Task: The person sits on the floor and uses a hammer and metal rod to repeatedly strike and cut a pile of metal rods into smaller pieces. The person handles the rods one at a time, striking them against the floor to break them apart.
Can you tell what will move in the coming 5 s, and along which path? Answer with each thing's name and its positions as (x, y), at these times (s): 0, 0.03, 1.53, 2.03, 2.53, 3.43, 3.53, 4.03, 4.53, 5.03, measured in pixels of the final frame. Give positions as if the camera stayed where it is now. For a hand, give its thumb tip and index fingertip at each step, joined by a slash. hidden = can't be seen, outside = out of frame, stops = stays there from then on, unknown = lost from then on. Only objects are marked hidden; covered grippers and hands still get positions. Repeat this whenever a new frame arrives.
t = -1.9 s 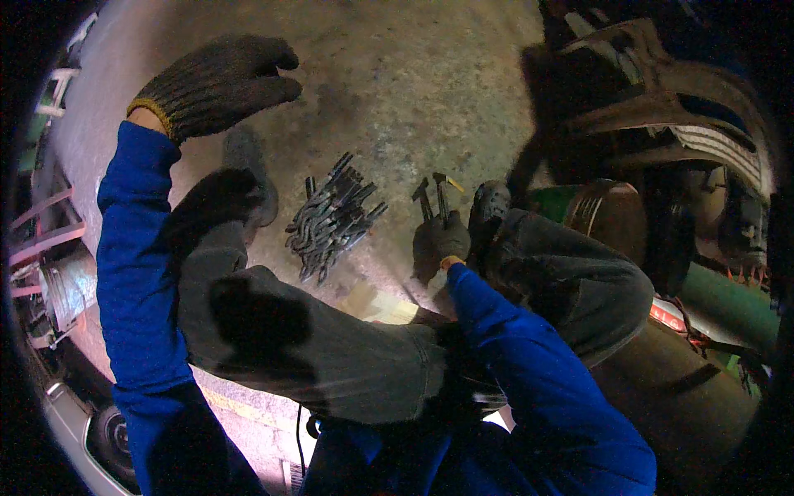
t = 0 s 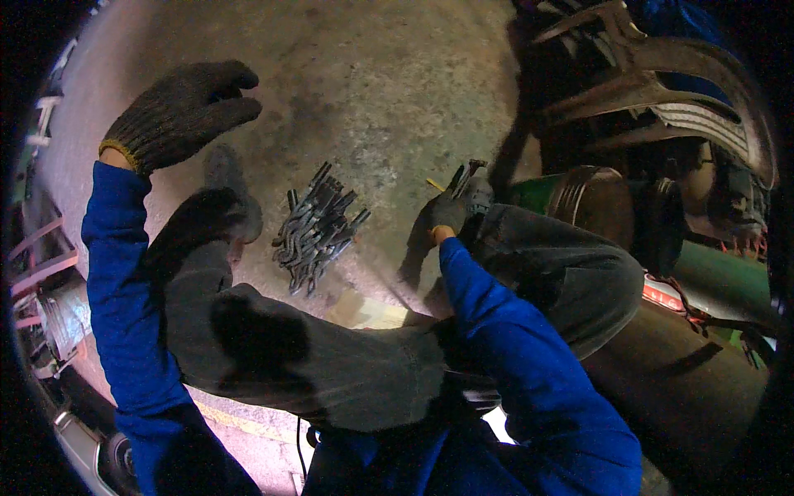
metal chipping hammer: (465, 181) (462, 182) (397, 161) (392, 164) (389, 171) (391, 174) stops
left hand: (248, 107)/(240, 80) (248, 106)/(240, 81) (246, 114)/(242, 81) (242, 108)/(237, 86) (248, 116)/(240, 93) stops
right hand: (440, 192)/(447, 202) (440, 191)/(447, 202) (393, 185)/(408, 189) (388, 189)/(402, 190) stops

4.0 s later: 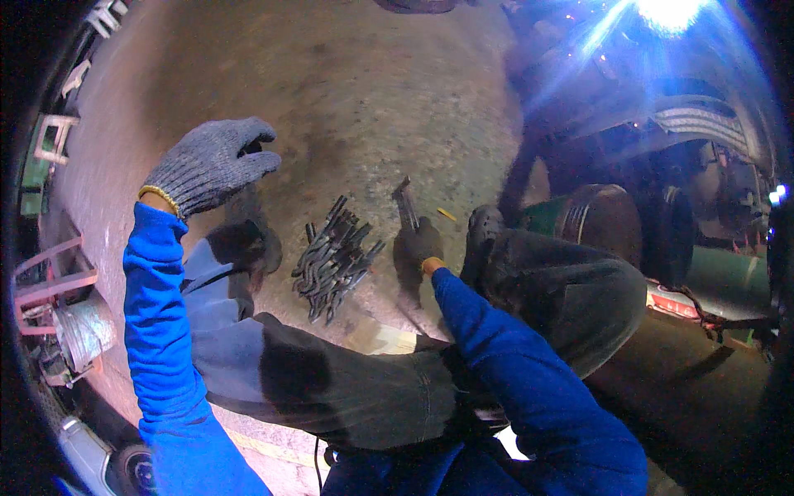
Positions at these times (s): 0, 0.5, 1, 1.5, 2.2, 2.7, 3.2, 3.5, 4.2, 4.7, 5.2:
metal chipping hammer: (409, 205) (410, 206) (411, 206) (411, 206) (412, 204) (414, 192) (444, 234) (447, 243) (432, 234) (436, 214) (414, 216)
left hand: (268, 162)/(259, 139) (266, 157)/(257, 135) (267, 158)/(259, 134) (270, 156)/(262, 133) (272, 156)/(264, 132) (279, 171)/(270, 145) (303, 197)/(294, 170) (295, 197)/(290, 170) (295, 190)/(289, 167) (298, 182)/(296, 159) (297, 182)/(296, 159)
right hand: (405, 226)/(418, 226) (404, 230)/(419, 228) (407, 227)/(418, 228) (407, 227)/(420, 228) (406, 223)/(421, 228) (419, 213)/(428, 219) (466, 236)/(469, 228) (459, 245)/(458, 239) (439, 247)/(439, 247) (425, 288)/(426, 290) (410, 243)/(409, 244)

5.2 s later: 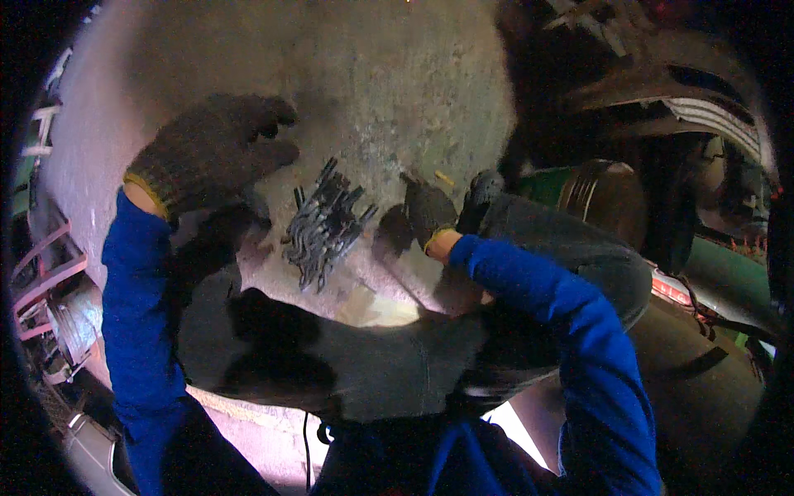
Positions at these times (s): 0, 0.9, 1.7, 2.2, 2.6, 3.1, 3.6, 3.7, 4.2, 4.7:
metal chipping hammer: (408, 181) (398, 192) (398, 190) (402, 192) (404, 192) (436, 166) (465, 103) (449, 114) (436, 151) (430, 170)
bent metal rod with welded end: hidden (457, 68) (457, 68) (457, 68) (457, 68) (457, 68) (457, 68) (452, 74) (403, 102) (396, 110)
left hand: (276, 153)/(275, 124) (284, 168)/(276, 134) (288, 167)/(278, 135) (280, 161)/(272, 131) (279, 165)/(272, 131) (275, 162)/(269, 128) (269, 151)/(262, 122) (269, 150)/(260, 124) (358, 123)/(347, 116) (370, 121)/(360, 120)
right hand: (404, 210)/(403, 210) (407, 198)/(418, 193) (412, 203)/(421, 197) (418, 204)/(422, 200) (423, 201)/(426, 196) (445, 174)/(450, 171) (450, 121)/(453, 124) (433, 132)/(434, 136) (433, 170)/(436, 184) (420, 181)/(417, 190)

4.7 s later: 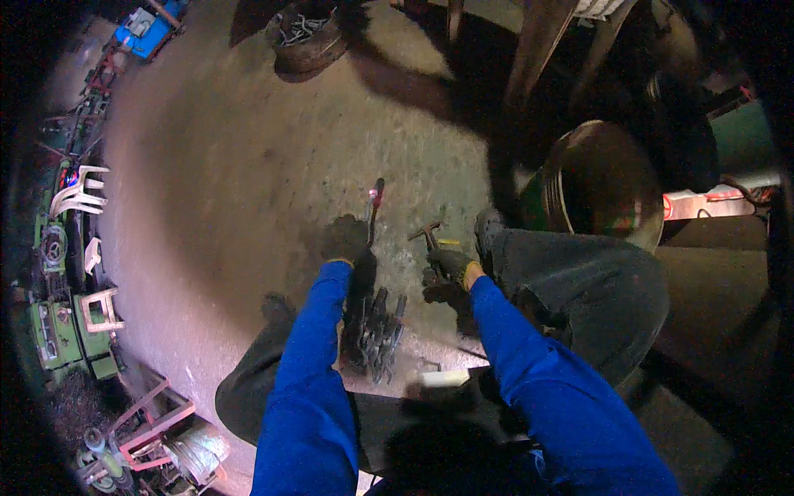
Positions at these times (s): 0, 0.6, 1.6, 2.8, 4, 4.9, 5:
metal chipping hammer: (432, 242) (418, 259) (377, 246) (384, 228) (389, 247) (374, 242) (377, 254)
bent metal rod with welded end: (375, 210) (351, 240) (353, 245) (355, 244) (347, 246) (353, 235) (353, 238)
left hand: (361, 230)/(355, 231) (339, 230)/(335, 226) (345, 234)/(341, 231) (339, 227)/(334, 233) (331, 230)/(327, 228) (342, 233)/(329, 232) (341, 234)/(329, 233)
right hand: (427, 255)/(429, 264) (418, 282)/(429, 270) (382, 265)/(392, 255) (371, 264)/(383, 254) (388, 266)/(401, 264) (376, 265)/(387, 258) (379, 269)/(391, 262)

